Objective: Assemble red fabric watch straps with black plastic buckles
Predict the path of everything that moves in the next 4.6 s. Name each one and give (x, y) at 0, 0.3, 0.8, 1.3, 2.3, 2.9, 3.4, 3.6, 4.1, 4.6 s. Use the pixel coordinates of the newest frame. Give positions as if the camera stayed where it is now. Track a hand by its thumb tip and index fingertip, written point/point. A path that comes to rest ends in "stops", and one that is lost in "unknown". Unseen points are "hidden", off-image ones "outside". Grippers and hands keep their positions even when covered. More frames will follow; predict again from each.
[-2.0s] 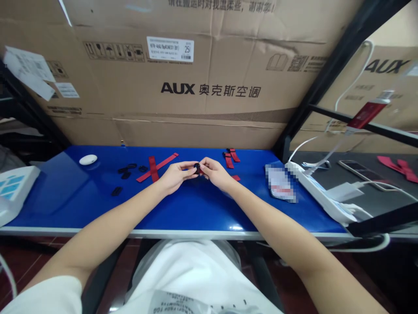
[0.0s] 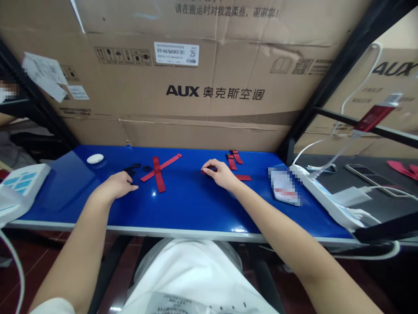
red fabric strap: (234, 177) (236, 177) (208, 168) (212, 173) (210, 176) (203, 173) (202, 172) (201, 171) (204, 169) (204, 167)
black plastic buckle: (129, 187) (171, 165) (203, 164) (205, 166) (200, 170) (199, 170) (198, 171) (198, 171) (202, 167) (202, 166)
left hand: (139, 189)/(134, 187) (177, 168)/(174, 164) (204, 165)/(203, 162) (204, 168)/(203, 164) (200, 173)/(202, 168) (199, 172)/(203, 168) (200, 173)/(206, 169) (202, 171)/(206, 167) (204, 169)/(203, 164) (203, 169)/(200, 164)
right hand: (203, 169)/(203, 171) (202, 168)/(202, 169) (205, 165)/(207, 167) (212, 170)/(208, 161) (204, 165)/(205, 166) (201, 170)/(204, 171) (202, 172)/(205, 171) (201, 170)/(205, 170) (203, 166)/(206, 162) (200, 172)/(203, 163)

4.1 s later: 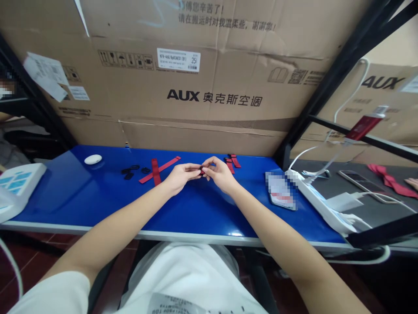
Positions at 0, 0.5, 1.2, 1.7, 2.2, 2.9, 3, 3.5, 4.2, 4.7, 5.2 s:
red fabric strap: (203, 173) (203, 171) (203, 172) (197, 169) (194, 163) (194, 169) (196, 169) (195, 167) (196, 165) (198, 165) (200, 165)
black plastic buckle: hidden hidden (210, 172) (210, 172) hidden hidden hidden hidden hidden hidden (205, 164)
black plastic buckle: (202, 170) (201, 169) (202, 171) (186, 163) (186, 154) (192, 165) (193, 165) (194, 165) stops
left hand: (203, 172)/(202, 167) (202, 172)/(199, 167) (202, 172)/(201, 172) (185, 163)/(183, 162) (187, 154)/(181, 155) (196, 160)/(194, 162) (197, 160)/(194, 162) (197, 162)/(194, 163) (201, 170)/(199, 162) (200, 167)/(196, 160) (197, 163)/(193, 162)
right hand: (202, 169)/(205, 166) (199, 175)/(202, 166) (200, 172)/(200, 167) (211, 173)/(212, 173) (201, 161)/(203, 163) (195, 164)/(200, 164) (196, 163)/(201, 165) (196, 165)/(198, 166) (199, 167)/(203, 163) (197, 171)/(196, 157) (194, 171)/(194, 162)

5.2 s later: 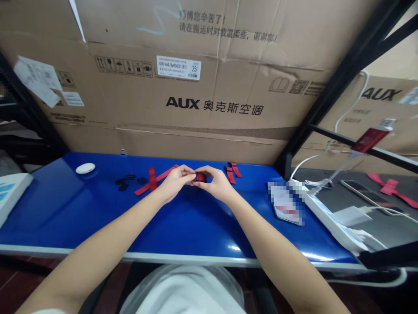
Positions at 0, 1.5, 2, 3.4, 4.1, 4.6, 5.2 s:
red fabric strap: (201, 177) (197, 182) (197, 182) (229, 174) (233, 176) stops
red fabric strap: (157, 180) (157, 180) (157, 180) (179, 181) (196, 188) (210, 194) (202, 189)
black plastic buckle: (206, 176) (197, 171) (197, 171) (223, 167) (227, 168) stops
black plastic buckle: (197, 176) (197, 174) (197, 174) (226, 171) (230, 171) stops
black plastic buckle: (142, 181) (142, 181) (142, 181) (142, 181) hidden hidden (191, 183)
left hand: (198, 175)/(194, 174) (195, 191)/(192, 178) (195, 191)/(191, 177) (193, 189)/(190, 178) (151, 175)/(147, 173) unknown
right hand: (195, 184)/(194, 173) (198, 192)/(203, 177) (198, 191)/(203, 177) (221, 183)/(223, 178) (215, 187)/(210, 187) (195, 196)/(196, 191) (199, 186)/(199, 188)

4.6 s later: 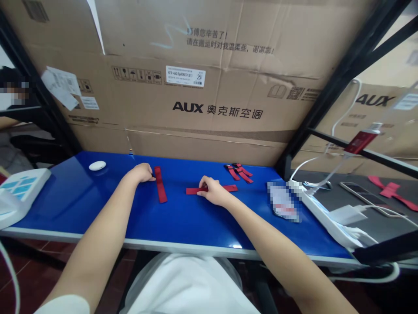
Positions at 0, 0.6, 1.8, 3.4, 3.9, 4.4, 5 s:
red fabric strap: (212, 189) (205, 184) (204, 181) (209, 180) (206, 184) (203, 185) (197, 183)
black plastic buckle: hidden (195, 178) (196, 179) (214, 178) (212, 182) hidden hidden
black plastic buckle: (129, 178) (129, 178) (129, 178) (129, 180) (160, 169) (195, 183) (193, 183)
right hand: (198, 192)/(199, 188) (202, 182)/(202, 184) (205, 182)/(205, 184) (205, 179)/(207, 181) (203, 182)/(204, 184) (202, 185)/(204, 186) (198, 183)/(200, 184)

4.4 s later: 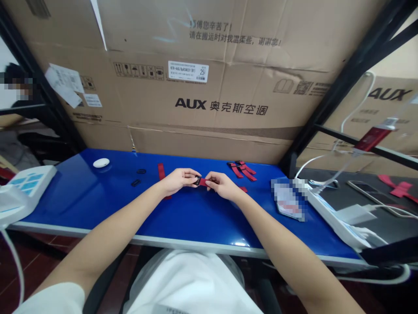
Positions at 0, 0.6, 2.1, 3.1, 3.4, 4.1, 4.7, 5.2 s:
left hand: (199, 180)/(200, 175) (203, 186)/(201, 177) (204, 178)/(202, 177) (205, 184)/(203, 178) (204, 177)/(203, 176) (200, 172)/(198, 173) (199, 169)/(193, 171) (204, 173)/(204, 171)
right hand: (205, 182)/(206, 184) (201, 181)/(203, 181) (205, 177)/(207, 180) (207, 175)/(209, 179) (204, 174)/(206, 175) (214, 176)/(212, 173) (208, 178)/(206, 177) (205, 177)/(211, 174)

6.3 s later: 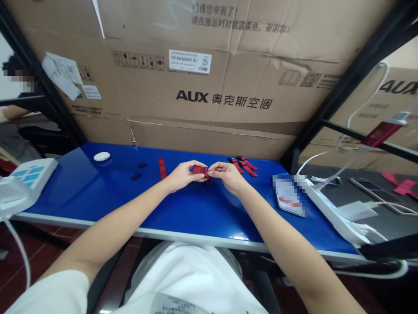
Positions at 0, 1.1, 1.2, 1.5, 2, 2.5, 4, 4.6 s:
black plastic buckle: hidden (216, 173) (215, 174) (217, 176) (197, 163) (199, 160) stops
black plastic buckle: (205, 173) (205, 172) (206, 173) (211, 176) (199, 166) stops
left hand: (207, 176)/(207, 168) (204, 172)/(201, 168) (203, 171)/(200, 169) (199, 176)/(198, 175) (202, 179)/(205, 179) (199, 178)/(196, 167) unknown

